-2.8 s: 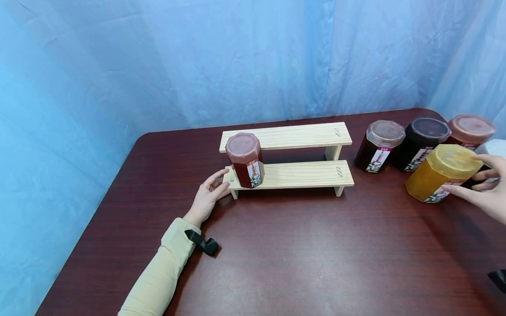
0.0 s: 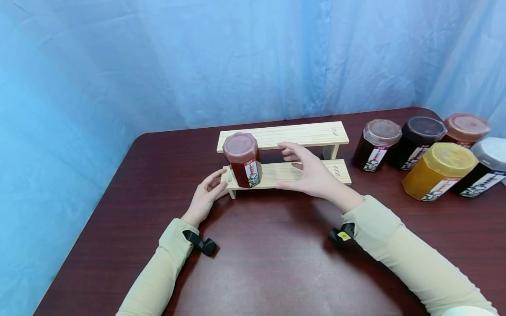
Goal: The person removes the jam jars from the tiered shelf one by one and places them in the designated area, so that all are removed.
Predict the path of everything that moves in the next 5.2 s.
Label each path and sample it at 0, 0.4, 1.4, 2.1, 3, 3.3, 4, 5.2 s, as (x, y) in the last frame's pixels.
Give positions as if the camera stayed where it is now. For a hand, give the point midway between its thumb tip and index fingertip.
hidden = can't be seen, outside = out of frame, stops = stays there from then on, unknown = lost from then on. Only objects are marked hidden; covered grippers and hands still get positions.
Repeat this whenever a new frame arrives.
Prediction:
red jam jar with pinkish lid: (243, 160) (243, 160) (242, 159) (242, 159) (243, 159) (251, 160) (281, 157) (346, 163)
right hand: (281, 164) (269, 163) (252, 161) (250, 159) (252, 160) (260, 161) (290, 158) (356, 163)

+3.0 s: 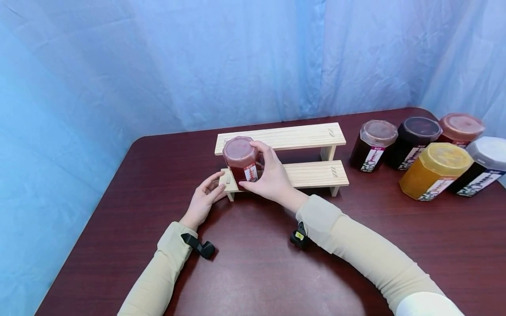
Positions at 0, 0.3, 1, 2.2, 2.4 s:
red jam jar with pinkish lid: (241, 162) (249, 162) (278, 159) (344, 164) hidden
right hand: (250, 163) (257, 163) (288, 160) (353, 164) unknown

